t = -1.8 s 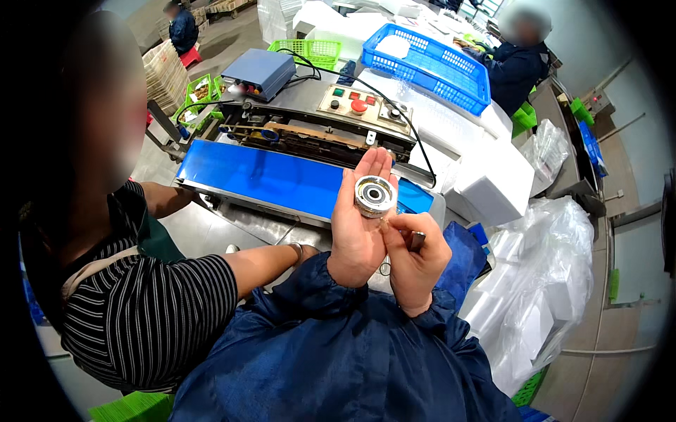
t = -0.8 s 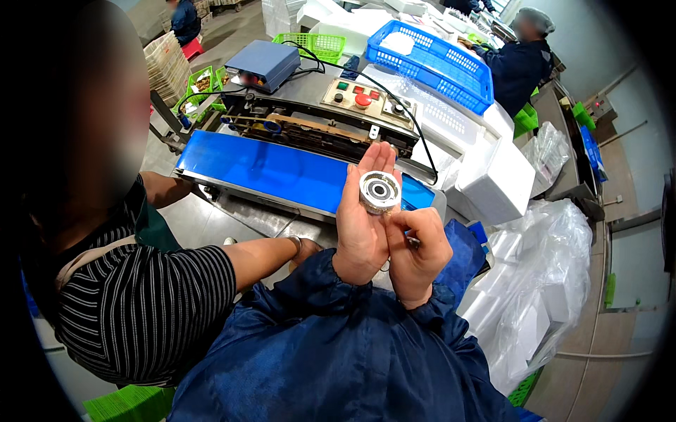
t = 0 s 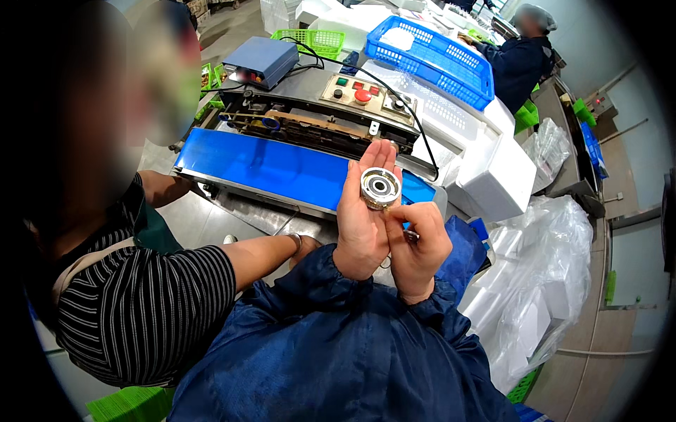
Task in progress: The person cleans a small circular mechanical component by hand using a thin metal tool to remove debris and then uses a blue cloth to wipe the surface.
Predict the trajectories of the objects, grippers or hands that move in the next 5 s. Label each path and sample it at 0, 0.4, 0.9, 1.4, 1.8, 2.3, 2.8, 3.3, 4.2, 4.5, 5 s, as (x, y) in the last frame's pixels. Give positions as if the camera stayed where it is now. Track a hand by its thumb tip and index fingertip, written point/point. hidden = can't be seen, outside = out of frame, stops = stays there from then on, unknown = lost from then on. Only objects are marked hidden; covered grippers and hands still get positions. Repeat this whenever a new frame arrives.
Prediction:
round metal wheel with bearing: (379, 187) (377, 185) (375, 182) (379, 186) (381, 189) (382, 193) (379, 193) (380, 194) (387, 200) (389, 201) (383, 202)
metal tweezers: (411, 234) (417, 226) (417, 226) (413, 231) (417, 226) (412, 229) (411, 227) (422, 231) (424, 213) (415, 216) (484, 272)
right hand: (389, 217)/(397, 211) (389, 212)/(399, 205) (395, 217)/(402, 213) (394, 230)/(402, 222) (396, 219)/(406, 224) (396, 222)/(403, 219) (392, 219)/(401, 216) (396, 222)/(405, 216) (385, 222)/(409, 189) (384, 218)/(406, 183) (515, 263)/(460, 232)

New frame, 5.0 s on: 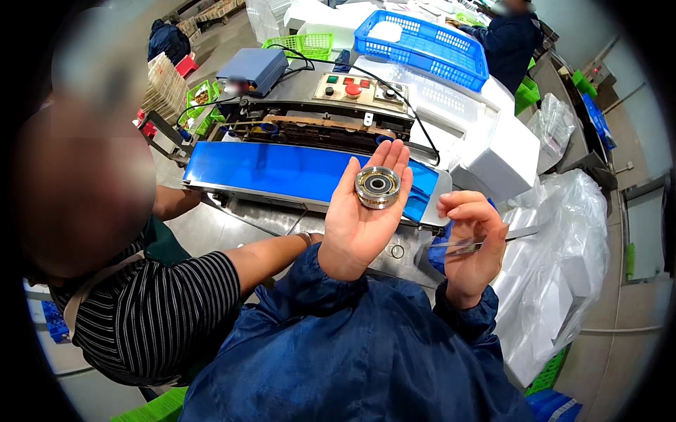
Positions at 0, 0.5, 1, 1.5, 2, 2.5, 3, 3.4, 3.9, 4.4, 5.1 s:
round metal wheel with bearing: (376, 185) (370, 186) (367, 185) (371, 185) (376, 186) (378, 228) hidden hidden hidden (385, 227) (384, 229)
metal tweezers: (484, 242) (486, 256) (444, 264) (430, 255) (465, 245) (450, 254) (439, 256) (439, 254) (443, 246) stops
right hand: (514, 229)/(455, 204) (493, 256)/(435, 231) (403, 251)/(406, 232) (397, 248)/(406, 232) (423, 242)/(439, 216) (418, 267)/(427, 243) (407, 268)/(418, 248) (407, 265)/(416, 245) (411, 258)/(420, 237) (410, 257)/(415, 235) (410, 255)/(415, 231)

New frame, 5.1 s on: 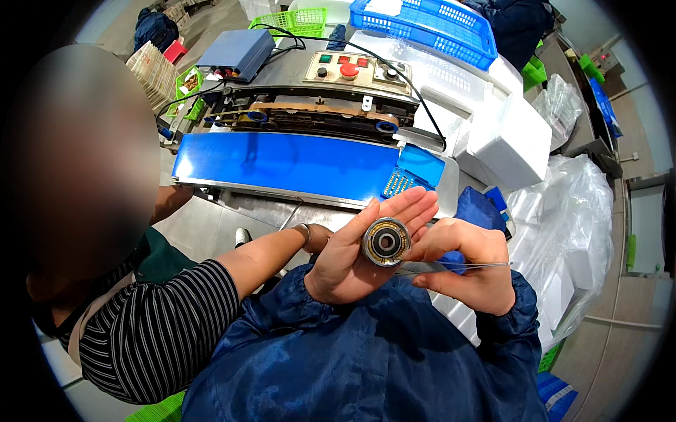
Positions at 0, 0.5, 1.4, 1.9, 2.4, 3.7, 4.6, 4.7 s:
round metal wheel with bearing: (386, 242) hidden hidden (375, 212) (374, 211) hidden (386, 227) (378, 215)
metal tweezers: (452, 267) (456, 264) (454, 261) (470, 265) (463, 287) (461, 269) (477, 267) (478, 266)
right hand: (414, 279)/(421, 255) (422, 278)/(435, 259) (420, 276)/(436, 256) (428, 267)/(440, 248) (419, 287)/(433, 267) (420, 277)/(426, 262) (430, 279)/(439, 261) (438, 275)/(450, 255)

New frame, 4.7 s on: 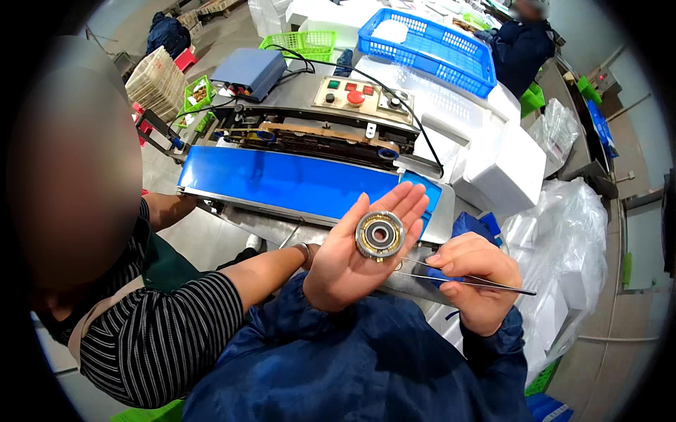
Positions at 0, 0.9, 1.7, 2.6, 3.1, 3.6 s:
round metal wheel with bearing: (379, 235) (340, 185) (342, 184) (333, 178) (295, 203) (287, 256)
metal tweezers: (468, 281) (401, 225) (394, 214) (463, 204) (428, 293) (390, 319)
left hand: (364, 192)/(408, 183) (295, 160)/(331, 124) (294, 164)/(327, 126) (298, 157)/(327, 126) (266, 180)/(292, 144) (259, 233)/(274, 197)
right hand: (432, 288)/(444, 271) (365, 216)/(374, 206) (367, 207)/(375, 198) (422, 202)/(424, 198) (412, 295)/(413, 292) (382, 327)/(381, 323)

